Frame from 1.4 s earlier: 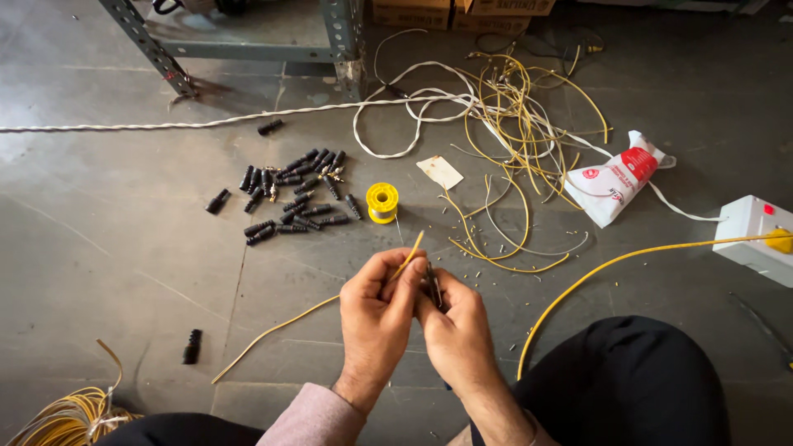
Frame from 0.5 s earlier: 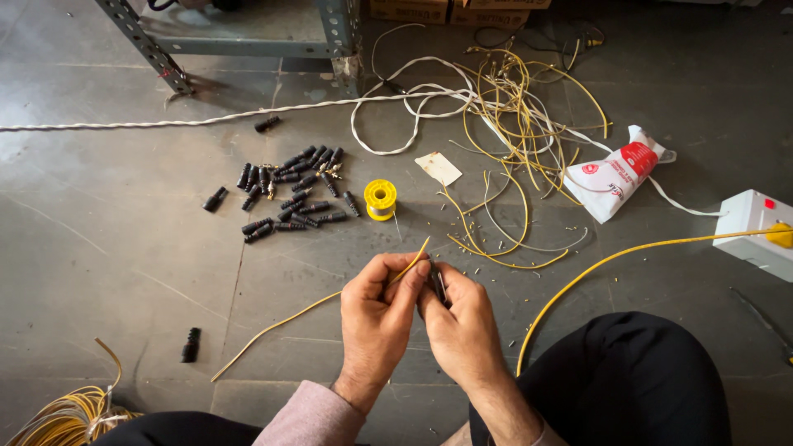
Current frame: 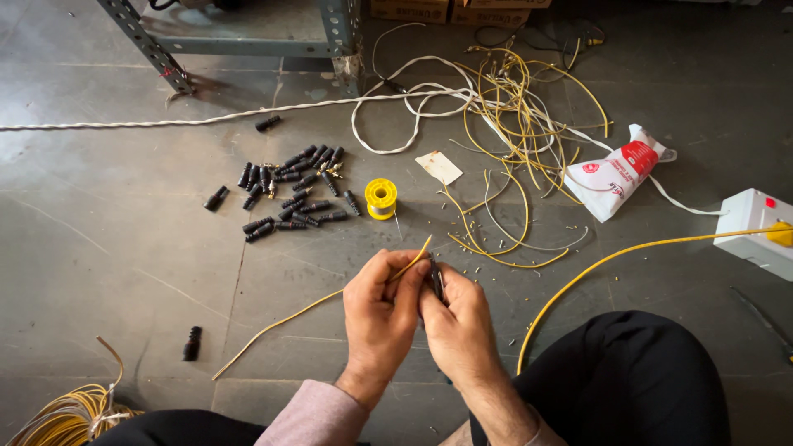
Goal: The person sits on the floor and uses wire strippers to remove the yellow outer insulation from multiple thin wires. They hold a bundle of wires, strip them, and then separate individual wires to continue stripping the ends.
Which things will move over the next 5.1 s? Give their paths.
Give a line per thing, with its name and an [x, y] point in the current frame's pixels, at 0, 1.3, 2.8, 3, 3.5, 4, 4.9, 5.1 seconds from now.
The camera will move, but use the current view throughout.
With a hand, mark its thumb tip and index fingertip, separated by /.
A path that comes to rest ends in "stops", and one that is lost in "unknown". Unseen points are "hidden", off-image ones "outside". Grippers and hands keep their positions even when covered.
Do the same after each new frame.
blue-handled wire strippers: [435, 284] [514, 261] [433, 279] [427, 288] [452, 290] [455, 289] [491, 293] [483, 290]
length of yellow and grey twin wire: [327, 297] [287, 322] [396, 284] [375, 304] [380, 322] [384, 338] [385, 278] [395, 279]
left hand: [421, 267]/[420, 261] [333, 222]/[342, 220] [400, 264]/[411, 271] [385, 254]/[396, 261] [383, 265]/[384, 250] [414, 283]/[395, 264] [400, 277]/[405, 271] [402, 281]/[408, 275]
right hand: [418, 277]/[408, 283] [490, 258]/[492, 254] [409, 279]/[411, 285] [403, 290]/[411, 298] [424, 283]/[426, 295] [427, 282]/[429, 297] [460, 261]/[456, 254] [455, 270]/[444, 266]

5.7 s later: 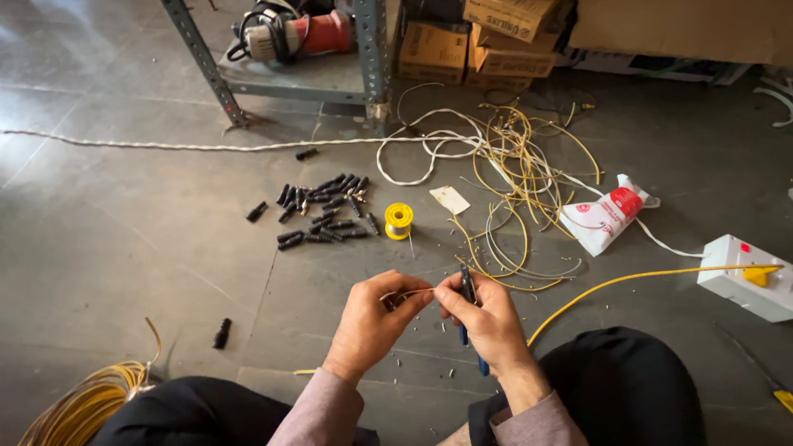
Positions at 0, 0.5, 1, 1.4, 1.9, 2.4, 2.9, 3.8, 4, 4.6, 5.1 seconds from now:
blue-handled wire strippers: [470, 304] [444, 308] [441, 307] [440, 307] [439, 332] [446, 339] [432, 340] [475, 302] [471, 311] [447, 304] [448, 304]
length of yellow and grey twin wire: [389, 296] [379, 297] [380, 298] [383, 298] [360, 324] [389, 315] [374, 319] [394, 323] [392, 312] [404, 306] [400, 307]
left hand: [428, 296]/[426, 291] [424, 289]/[425, 286] [427, 291]/[425, 290] [427, 291]/[424, 285] [419, 278]/[417, 275] [414, 285]/[411, 267] [431, 284]/[424, 262] [427, 294]/[436, 294] [419, 284]/[424, 277] [429, 293]/[430, 284] [427, 293]/[430, 284]
right hand: [441, 290]/[440, 295] [417, 302]/[412, 308] [418, 301]/[411, 310] [422, 301]/[414, 311] [433, 297]/[422, 295] [409, 314]/[422, 295] [408, 315]/[416, 303] [460, 283]/[456, 279] [450, 290]/[442, 285] [432, 307]/[419, 286] [431, 305]/[418, 294]

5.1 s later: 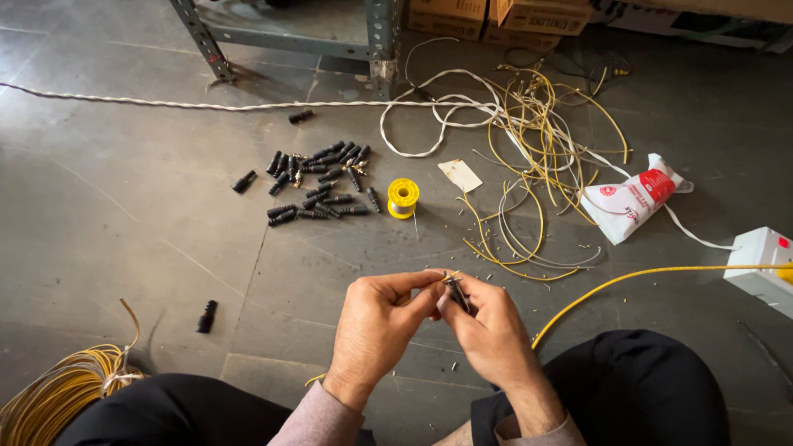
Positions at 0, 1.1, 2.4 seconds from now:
blue-handled wire strippers: [460, 297] [452, 327] [453, 293]
length of yellow and grey twin wire: [406, 302] [397, 275] [421, 284]
left hand: [437, 288]/[441, 276] [417, 260]/[416, 252] [442, 273]/[438, 265]

